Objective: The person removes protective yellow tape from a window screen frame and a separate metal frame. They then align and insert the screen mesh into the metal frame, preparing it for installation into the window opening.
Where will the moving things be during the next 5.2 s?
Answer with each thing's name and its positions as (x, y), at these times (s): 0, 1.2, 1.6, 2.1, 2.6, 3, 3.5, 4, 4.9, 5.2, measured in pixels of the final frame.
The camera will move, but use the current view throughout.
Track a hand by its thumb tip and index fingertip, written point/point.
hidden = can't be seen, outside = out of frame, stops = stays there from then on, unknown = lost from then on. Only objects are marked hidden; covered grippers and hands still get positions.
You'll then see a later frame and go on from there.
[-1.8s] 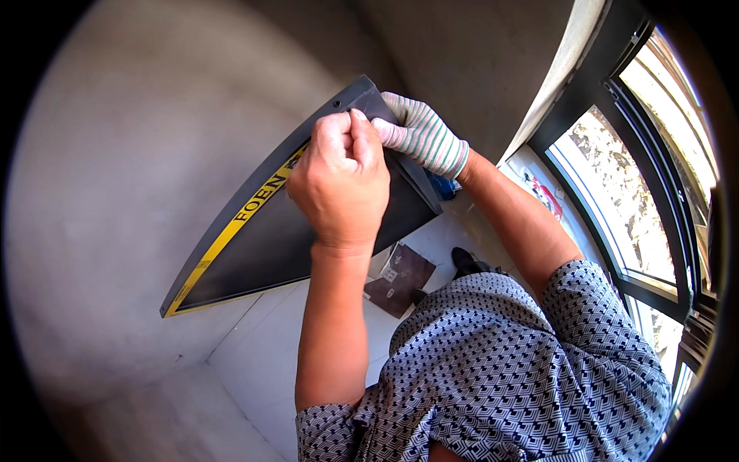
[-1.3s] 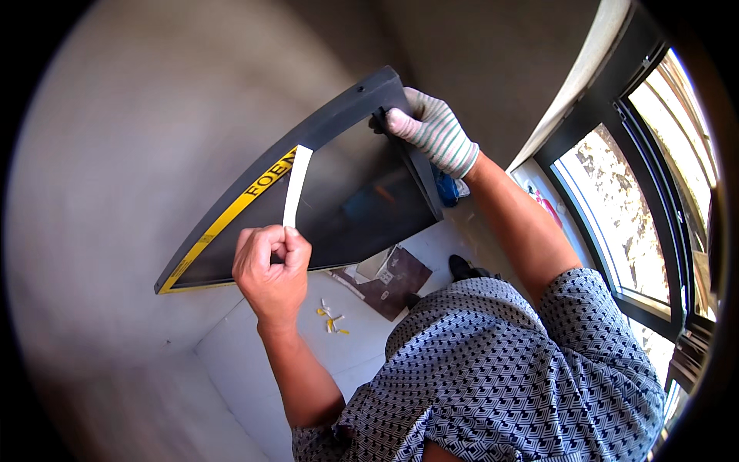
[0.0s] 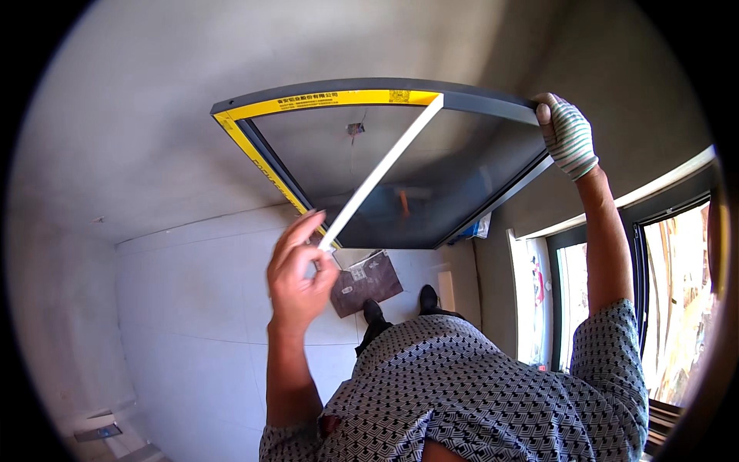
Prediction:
dark gray framed window screen: (387, 173) (396, 162) (402, 160) (377, 163) (368, 158) (365, 160) (364, 160) (367, 161) (370, 165) (375, 164)
yellow protective tape strip: (416, 125) (181, 259) (196, 353) (234, 241) (268, 185) (270, 174) (275, 168) (271, 173) stops
yellow protective tape strip: (268, 171) (288, 163) (294, 162) (272, 167) (265, 206) (266, 229) (254, 116) (245, 115) (260, 183) (268, 183)
left hand: (323, 255)/(319, 257) (157, 361)/(162, 361) (174, 350)/(177, 352) (212, 198)/(216, 188) (230, 113)/(255, 105) (232, 102)/(250, 110) (234, 106)/(252, 105) (237, 117)/(243, 113) (237, 109)/(240, 115) (250, 121)/(246, 136)
right hand: (539, 102)/(537, 102) (561, 102)/(558, 103) (552, 101)/(552, 105) (376, 69)/(396, 70) (370, 69)/(401, 73) stops

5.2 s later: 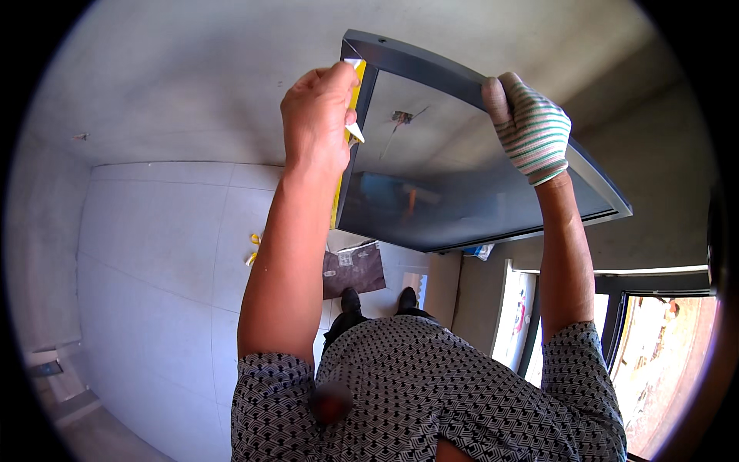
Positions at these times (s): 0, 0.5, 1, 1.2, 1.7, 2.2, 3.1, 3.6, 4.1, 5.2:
dark gray framed window screen: (450, 162) (447, 163) (450, 166) (452, 169) (460, 171) (465, 174) (464, 171) (466, 177) (474, 169) (483, 186)
yellow protective tape strip: (356, 133) (353, 133) (350, 137) hidden hidden hidden hidden outside (218, 396) (227, 256)
yellow protective tape strip: (346, 139) (344, 150) (342, 169) (336, 144) (322, 222) (305, 278) (302, 340) outside (241, 448) (224, 285)
left hand: (353, 71)/(344, 83) (343, 73)/(351, 84) (350, 115)/(350, 121) (325, 187)/(324, 190) (289, 312)/(286, 317) (271, 375)/(270, 382) (278, 459)/outside outside (172, 390)/(175, 398) (151, 259)/(144, 263)
right hand: (482, 83)/(498, 95) (481, 87)/(497, 97) (480, 88)/(500, 91) (488, 88)/(507, 102) (508, 88)/(525, 103) (524, 87)/(536, 105) (538, 90)/(545, 83) (545, 88)/(550, 87) (531, 87)/(542, 102) (519, 81)/(528, 90)

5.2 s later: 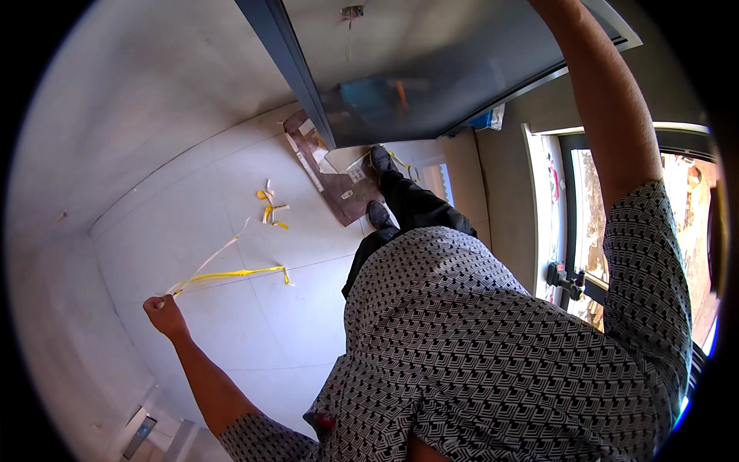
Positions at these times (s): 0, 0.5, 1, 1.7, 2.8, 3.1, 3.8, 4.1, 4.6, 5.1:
dark gray framed window screen: (421, 58) (417, 57) (400, 57) (367, 69) (352, 62) (512, 72) (506, 142) (516, 163) (519, 169) (520, 172)
yellow protective tape strip: (214, 255) (267, 236) (267, 236) hidden hidden hidden hidden hidden hidden hidden
yellow protective tape strip: (234, 274) (293, 246) stops
yellow protective tape strip: hidden hidden hidden hidden hidden (445, 164) (552, 261) (541, 265) (549, 253) (549, 269)
left hand: (163, 295)/(160, 301) (162, 268)/(163, 274) (234, 179)/(220, 175) (217, 94)/(209, 71) (274, 138)/(270, 133) (465, 200)/(459, 148) (528, 274)/(534, 227) (534, 270)/(519, 240) (552, 269)/(522, 268) (552, 282)/(526, 282)
right hand: outside outside outside outside outside outside/(563, 2) (552, 55)/(549, 67) (556, 55)/(554, 71) (549, 52)/(557, 71) (553, 50)/(558, 72)

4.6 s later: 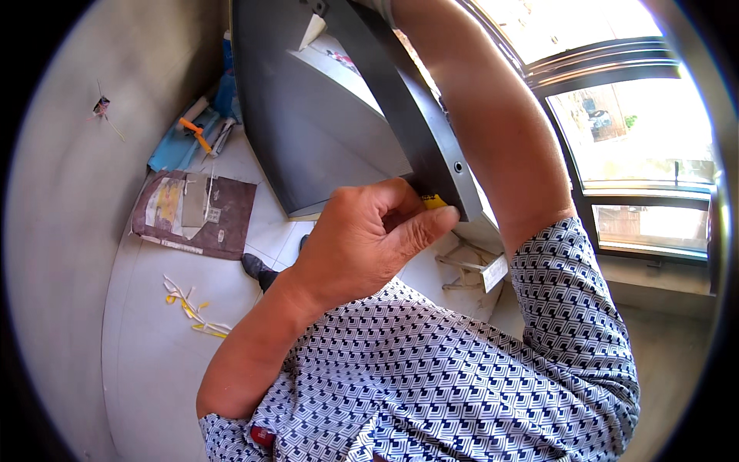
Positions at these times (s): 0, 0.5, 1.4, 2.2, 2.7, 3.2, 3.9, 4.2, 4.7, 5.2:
dark gray framed window screen: (329, 110) (332, 114) (335, 115) (337, 116) (340, 114) (318, 135) (336, 137) (337, 139) (332, 137) (328, 138)
yellow protective tape strip: (433, 201) (444, 215) (451, 219) (439, 217) (337, 214) (346, 207) (282, 241) (243, 258) (200, 282) (190, 288)
yellow protective tape strip: hidden hidden hidden hidden hidden (215, 95) (232, 105) (235, 106) (229, 106) (228, 108)
left hand: (451, 223)/(414, 233) (459, 234)/(428, 240) (461, 237)/(442, 231) (427, 230)/(425, 223) (454, 212)/(442, 210) (454, 210)/(440, 208) (208, 283)/(206, 290) (165, 313)/(165, 319) (124, 359)/(124, 365) (105, 387)/(106, 395)
right hand: outside outside outside outside outside (416, 23)/(425, 9) (474, 60)/(477, 45) (476, 67)/(480, 56) (475, 70)/(481, 55) (479, 73)/(484, 61)

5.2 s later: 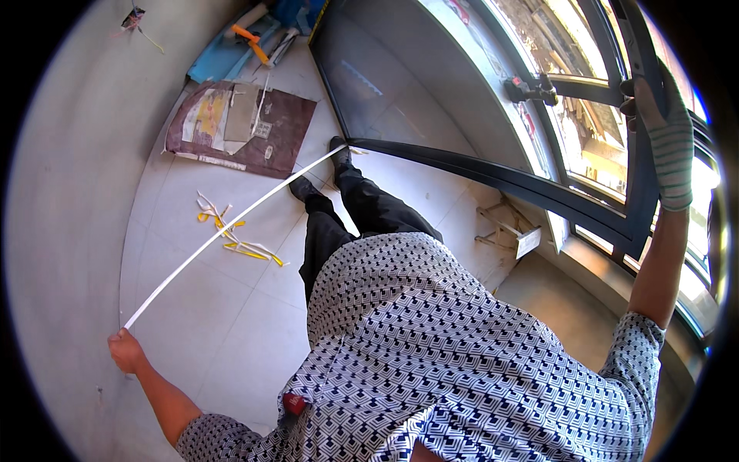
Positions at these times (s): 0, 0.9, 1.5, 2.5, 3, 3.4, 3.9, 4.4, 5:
dark gray framed window screen: (445, 83) (499, 32) (550, 41) (610, 26) outside outside outside outside outside
yellow protective tape strip: (229, 225) (159, 181) (212, 43) hidden hidden hidden hidden hidden hidden
left hand: (118, 333)/(118, 341) (133, 146)/(133, 156) unknown
right hand: (633, 80)/(632, 67) (641, 105)/(648, 69) (640, 201)/(654, 161) unknown

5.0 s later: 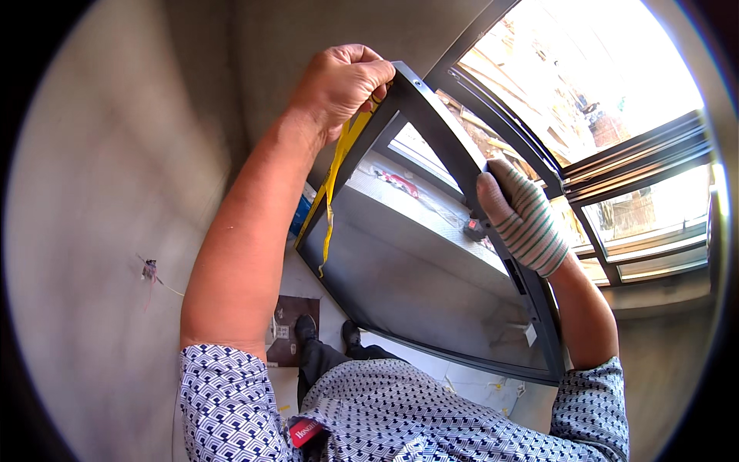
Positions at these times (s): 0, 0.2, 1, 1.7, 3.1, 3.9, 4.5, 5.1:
dark gray framed window screen: (416, 245) (417, 244) (417, 241) (402, 250) (385, 280) (399, 283) (406, 258) (419, 248)
yellow protective tape strip: (330, 191) (338, 197) (318, 212) (276, 296) (251, 440) (255, 440) (258, 433) (270, 389)
yellow protective tape strip: (316, 203) (322, 191) (327, 178) (266, 238) (243, 373) outside (240, 452) (255, 431)
left hand: (395, 67)/(391, 75) (384, 79)/(380, 87) (384, 81)/(384, 93) (214, 294)/(209, 295) outside outside outside outside
right hand: (481, 178)/(480, 194) (480, 177)/(479, 192) (474, 179)/(478, 185) (484, 182)/(483, 184) (471, 172)/(477, 175) (436, 161)/(438, 146) (378, 131)/(387, 130) (400, 126)/(410, 132)

